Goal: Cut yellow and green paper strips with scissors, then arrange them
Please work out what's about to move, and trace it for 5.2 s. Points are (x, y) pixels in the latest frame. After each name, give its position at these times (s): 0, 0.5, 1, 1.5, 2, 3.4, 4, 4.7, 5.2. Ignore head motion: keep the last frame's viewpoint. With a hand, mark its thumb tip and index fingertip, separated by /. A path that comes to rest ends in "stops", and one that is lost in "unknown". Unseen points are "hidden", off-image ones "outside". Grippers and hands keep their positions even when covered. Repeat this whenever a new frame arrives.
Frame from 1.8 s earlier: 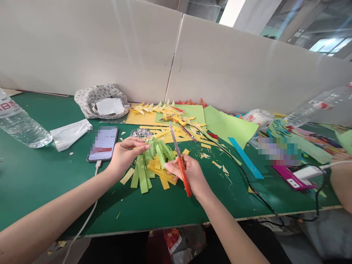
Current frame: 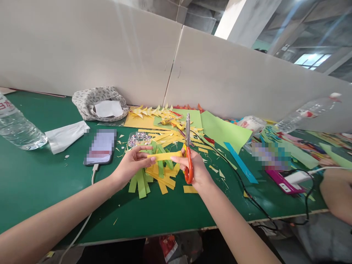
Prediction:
red and yellow handled scissors: (188, 147) (191, 152) (188, 153) (191, 154) (191, 152) (170, 165) (170, 164) (166, 167) (166, 168)
yellow paper strip: (165, 156) (166, 161) (166, 164) (167, 165) (165, 163) (159, 165) (158, 165) (155, 161) (155, 162)
left hand: (154, 158)/(153, 149) (156, 160)/(156, 151) (156, 160)/(155, 152) (155, 162)/(155, 152) (154, 159)/(151, 152) (158, 165)/(155, 162) (158, 163)/(154, 162) (151, 154)/(150, 155) (152, 155)/(152, 157)
right hand: (173, 157)/(182, 153) (178, 159)/(186, 158) (177, 163)/(185, 160) (179, 165)/(189, 161) (177, 164)/(186, 160) (161, 173)/(169, 168) (161, 174)/(169, 169) (162, 177)/(170, 169) (160, 177)/(170, 172)

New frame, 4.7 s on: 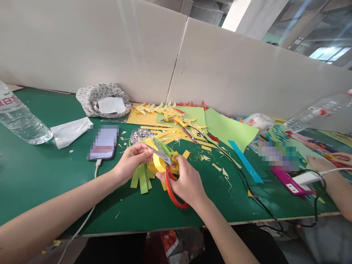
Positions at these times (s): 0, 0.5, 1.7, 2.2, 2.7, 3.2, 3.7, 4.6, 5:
red and yellow handled scissors: (168, 164) (168, 165) (168, 164) (169, 165) (169, 165) (175, 161) (182, 158) (185, 157) (180, 158)
yellow paper strip: (157, 158) (157, 159) (156, 158) (156, 159) (156, 158) (158, 159) (160, 185) (161, 156) (156, 151)
left hand: (153, 151)/(152, 152) (154, 151)/(154, 154) (154, 150)/(154, 152) (156, 153)/(155, 154) (156, 154)/(156, 156) (158, 158)/(156, 158) (165, 178)/(162, 178) (148, 142)/(149, 139) (162, 163)/(161, 156)
right hand: (164, 173)/(172, 166) (162, 174)/(172, 169) (161, 174)/(173, 173) (161, 174)/(173, 172) (162, 173)/(172, 170) (168, 168)/(180, 172) (166, 169)/(174, 163) (170, 166)/(178, 163) (163, 166)/(173, 162)

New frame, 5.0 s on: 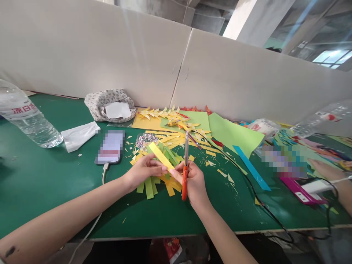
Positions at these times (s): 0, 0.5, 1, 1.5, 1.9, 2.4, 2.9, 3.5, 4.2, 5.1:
red and yellow handled scissors: (186, 164) (184, 166) (187, 163) (180, 167) (183, 163) (184, 163) (184, 163) (184, 162) (177, 168) (183, 164)
yellow paper strip: (162, 157) (163, 157) (155, 149) (163, 157) (164, 156) (165, 157) (165, 156) (165, 155) (160, 166) (151, 147)
left hand: (168, 169)/(167, 162) (169, 172)/(166, 165) (163, 160)/(161, 161) (169, 171)/(168, 169) (168, 168)/(167, 167) (168, 171)/(166, 166) (168, 168)/(166, 170) (169, 171)/(166, 170) (155, 150)/(155, 150) (161, 159)/(159, 159)
right hand: (169, 172)/(179, 168) (169, 172)/(177, 170) (176, 168)/(183, 166) (169, 174)/(176, 169) (170, 171)/(178, 168) (169, 172)/(179, 168) (170, 171)/(178, 168) (169, 171)/(178, 168) (168, 182)/(174, 173) (173, 171)/(181, 166)

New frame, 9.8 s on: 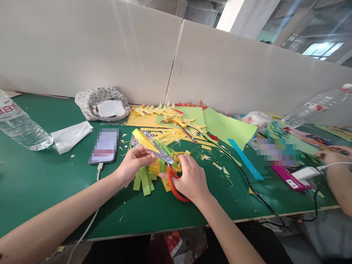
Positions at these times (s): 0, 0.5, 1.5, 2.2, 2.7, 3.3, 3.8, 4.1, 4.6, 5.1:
red and yellow handled scissors: (171, 163) (170, 164) (171, 163) (172, 162) (171, 162) (179, 157) (188, 135) (181, 133) (179, 138) (183, 124)
yellow paper strip: (145, 142) (144, 142) (144, 142) (145, 142) (145, 142) (149, 144) (154, 146) (156, 151) (153, 142) (152, 141)
left hand: (156, 158)/(155, 153) (157, 157)/(156, 154) (156, 157)/(154, 156) (156, 157)/(155, 154) (157, 157)/(154, 157) (156, 158)/(153, 155) (158, 152)/(158, 150) (157, 157)/(156, 153) (154, 151)/(153, 150) (159, 159)/(160, 154)
right hand: (166, 171)/(176, 163) (166, 170)/(177, 168) (167, 170)/(178, 168) (168, 169)/(178, 159) (167, 170)/(178, 166) (172, 163)/(183, 167) (187, 139)/(190, 141) (186, 138)/(186, 135) (189, 138)/(184, 136) (184, 129)/(183, 126)

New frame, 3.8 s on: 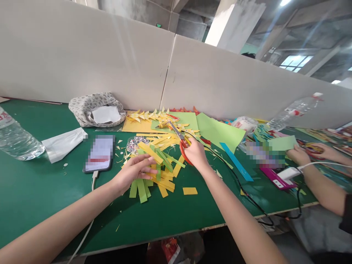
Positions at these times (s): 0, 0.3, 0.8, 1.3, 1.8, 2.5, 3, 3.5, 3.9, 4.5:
red and yellow handled scissors: (183, 140) (176, 138) (175, 143) (178, 129) (196, 126) (190, 150) (180, 157) (179, 157) (182, 155) (194, 151)
yellow paper strip: hidden hidden hidden (171, 136) (159, 143) (168, 161) (163, 166) (162, 170) (160, 174) (169, 169)
left hand: (154, 158)/(154, 156) (154, 163)/(153, 159) (150, 157)/(150, 156) (156, 165)/(156, 160) (154, 158)/(157, 151) (157, 165)/(153, 175) (156, 164)/(159, 155) (161, 174)/(162, 163) (161, 178)/(161, 168) (163, 184)/(161, 183)
right hand: (182, 144)/(185, 146) (181, 143)/(181, 140) (183, 143)/(179, 141) (179, 134)/(178, 132) (177, 132)/(184, 134) (171, 159)/(179, 157) (162, 169)/(171, 164) (162, 168)/(172, 164) (165, 164)/(174, 162) (177, 158)/(185, 156)

